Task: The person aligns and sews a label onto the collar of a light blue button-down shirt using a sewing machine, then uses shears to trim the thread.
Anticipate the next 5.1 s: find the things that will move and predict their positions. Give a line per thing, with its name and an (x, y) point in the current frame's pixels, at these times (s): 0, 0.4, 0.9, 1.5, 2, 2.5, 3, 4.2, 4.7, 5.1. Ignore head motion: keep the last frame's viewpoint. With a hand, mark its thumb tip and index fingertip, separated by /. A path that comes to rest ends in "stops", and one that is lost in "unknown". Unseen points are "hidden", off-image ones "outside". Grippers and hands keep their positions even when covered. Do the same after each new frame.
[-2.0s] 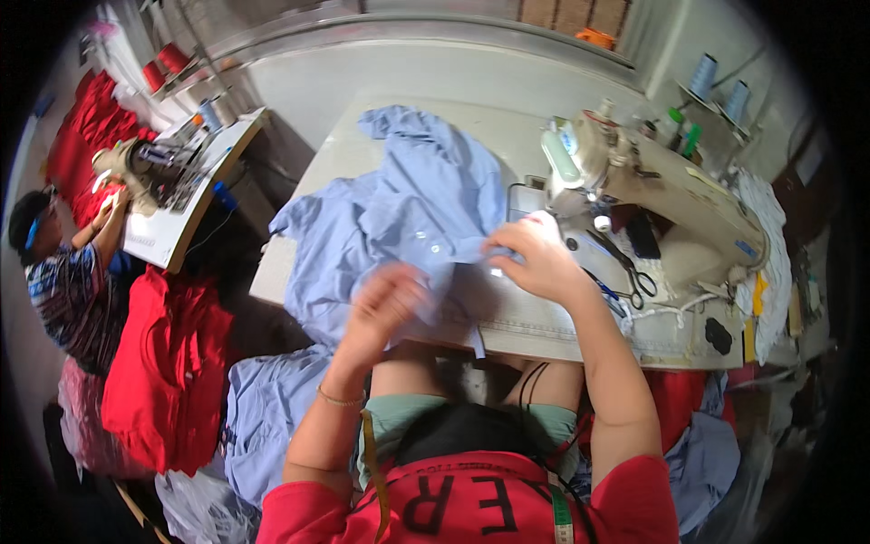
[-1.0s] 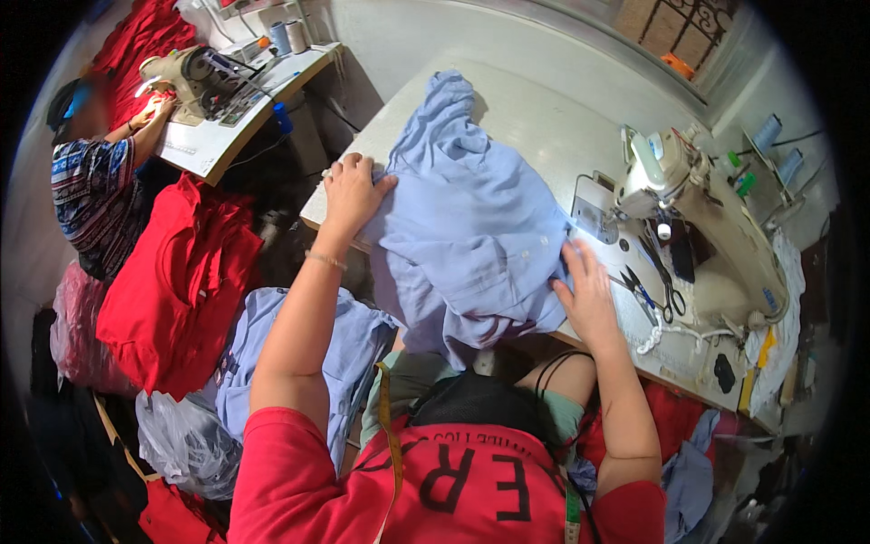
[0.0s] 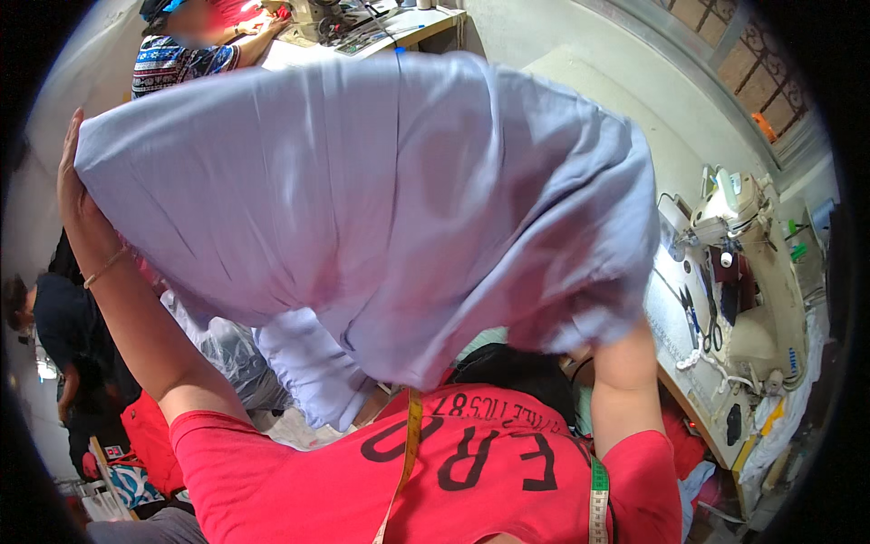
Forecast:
light blue button-down shirt: (387, 204) (312, 252) (266, 284) (233, 207) (345, 317) (337, 310) (350, 294) (338, 309) (339, 308) (348, 308)
left hand: (78, 124)/(87, 109) (66, 205)/(67, 175) (56, 264)/(58, 238) (104, 363)/(104, 350) (311, 431)/(314, 424) (322, 310)/(320, 302) (325, 219)/(330, 210) (286, 299)/(275, 291) (256, 298)/(248, 289) (350, 287)/(342, 282)
right hand: (511, 200)/(505, 187) (478, 237)/(461, 236) (452, 209)/(434, 207) (389, 88)/(362, 99) (454, 235)/(444, 226) (405, 323)/(392, 318) (412, 332)/(392, 318) (400, 344)/(374, 336) (411, 351)/(388, 342) (409, 352)/(387, 341)

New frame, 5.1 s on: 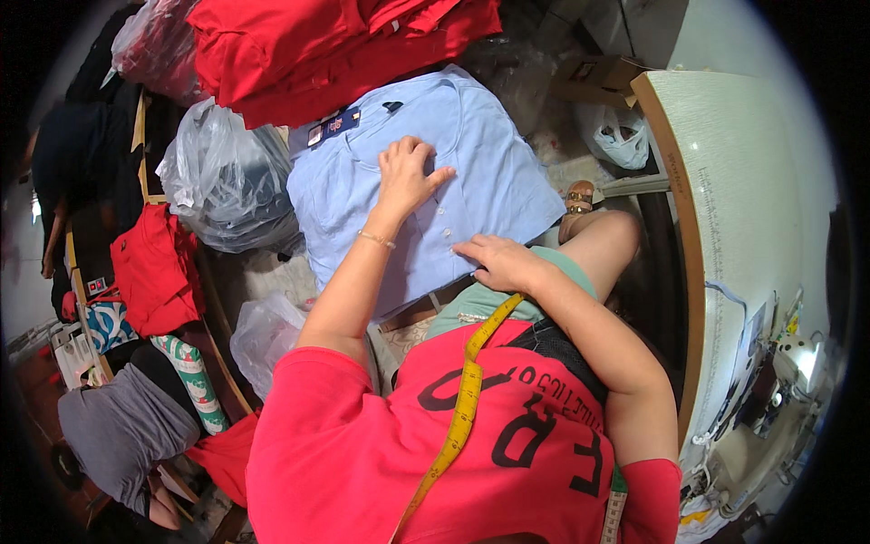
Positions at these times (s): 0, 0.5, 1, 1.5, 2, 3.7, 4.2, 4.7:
light blue button-down shirt: (432, 197) (437, 196) (518, 266) stops
light blue button-down shirt: hidden hidden outside outside outside (819, 321) (794, 153) (765, 155)
left hand: (437, 167)/(429, 157) (382, 144)/(380, 142) (460, 223)/(467, 201) (728, 331)/(723, 311) (709, 354)/(701, 331) unknown
right hand: (478, 273)/(457, 248) (482, 274)/(463, 261) (612, 341)/(619, 315) outside outside unknown

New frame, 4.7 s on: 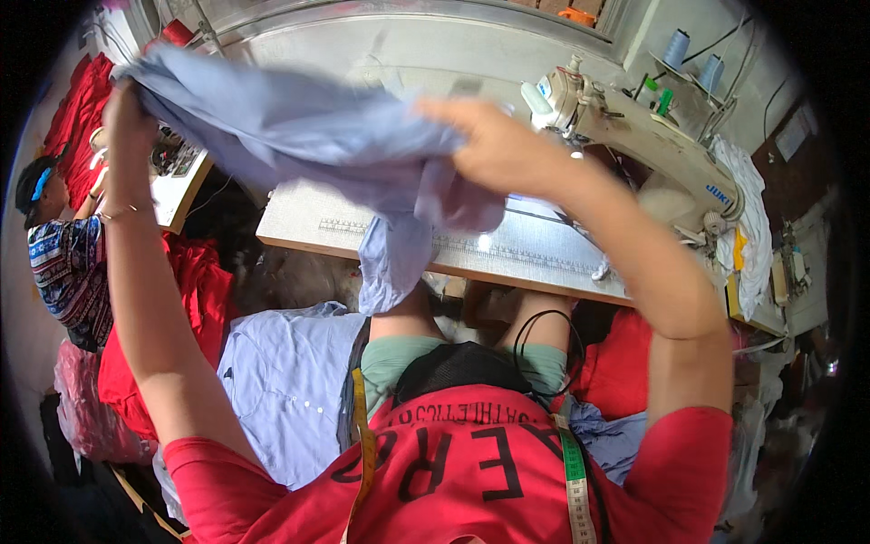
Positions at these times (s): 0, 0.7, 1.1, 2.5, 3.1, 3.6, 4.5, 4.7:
light blue button-down shirt: (333, 150) (436, 142) (415, 71) (441, 222) (439, 216) (429, 208) (409, 230) (407, 224)
left hand: (143, 61)/(160, 47) outside (126, 105)/(127, 86) (293, 170)/(307, 151) (386, 220)/(382, 207) (441, 214)/(435, 232) (222, 182)/(223, 180) (101, 214)/(97, 207)
right hand: (460, 137)/(431, 113) (537, 2)/(511, 7) unknown

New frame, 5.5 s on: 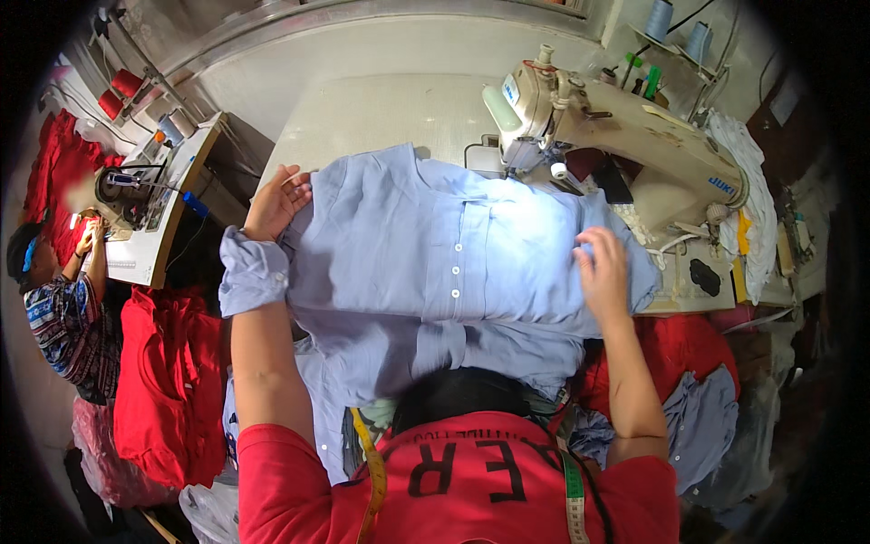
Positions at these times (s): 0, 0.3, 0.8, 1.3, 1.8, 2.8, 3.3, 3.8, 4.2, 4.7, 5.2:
light blue button-down shirt: (449, 258) (452, 250) (449, 254) (445, 257) (440, 249) (438, 250) (435, 250) (433, 251) (433, 250) (433, 251) (443, 248)
left hand: (280, 167)/(294, 168) (303, 144)/(313, 143) (450, 214)/(451, 202) (455, 211)/(456, 205) (458, 197)/(452, 206) (455, 194)/(451, 195) (455, 192)/(453, 192) (450, 193)/(448, 197) (448, 198)/(446, 198) (448, 206)/(447, 197) (440, 187)/(436, 189)
right hand: (579, 254)/(582, 241) (547, 271)/(551, 257) (494, 237)/(494, 224) (475, 209)/(474, 203) (467, 205)/(467, 196) (462, 202)/(456, 195) (460, 197)/(456, 195) (456, 197)/(451, 197) (453, 206)/(454, 203) (459, 203)/(458, 200) (484, 226)/(487, 205)

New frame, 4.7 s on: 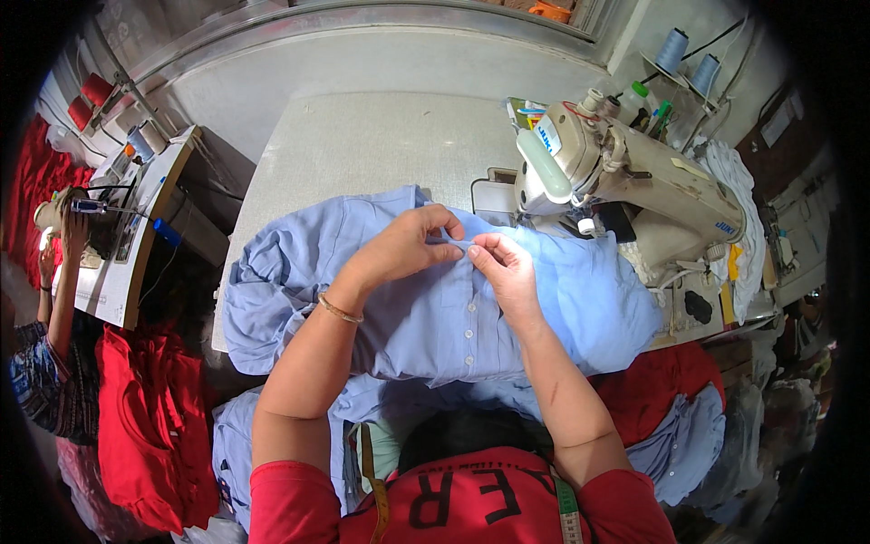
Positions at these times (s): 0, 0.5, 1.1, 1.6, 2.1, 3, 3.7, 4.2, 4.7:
light blue button-down shirt: (442, 302) (453, 299) (477, 313) stops
left hand: (459, 254)/(457, 243) (451, 233)/(446, 234) (515, 256)/(511, 250) (503, 252)/(500, 245) (504, 251)/(500, 247) (501, 248)/(496, 243) (498, 229)/(493, 226) (499, 231)/(494, 219) (509, 271)/(512, 244)
right hand: (470, 250)/(468, 245) (494, 272)/(498, 250) (546, 296)/(539, 296) (540, 265)/(536, 261) (539, 273)/(526, 259) (536, 274)/(517, 262) (540, 258)/(516, 244) (539, 258)/(516, 244) (633, 267)/(630, 249)

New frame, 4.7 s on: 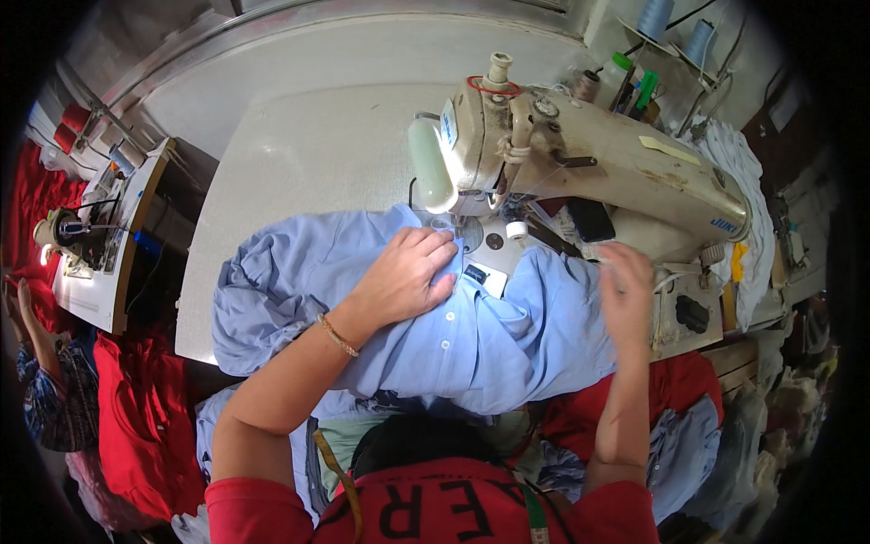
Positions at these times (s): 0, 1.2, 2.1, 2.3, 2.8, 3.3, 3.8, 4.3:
light blue button-down shirt: (421, 320) (425, 322) (423, 320) (424, 321) (423, 322) (428, 327) (405, 336) (412, 334)
left hand: (452, 278)/(456, 247) (453, 274)/(455, 245) (452, 280)/(457, 250) (452, 279)/(456, 250) (470, 309)/(467, 266) (454, 358)/(457, 312) (430, 279)/(428, 264) (431, 281)/(428, 273)
right hand: (607, 271)/(603, 250) (660, 292)/(664, 264) (665, 294)/(673, 262) (676, 286)/(684, 260) (740, 187)/(734, 184) (755, 185)/(750, 182) (547, 251)/(537, 233) (546, 251)/(542, 235)

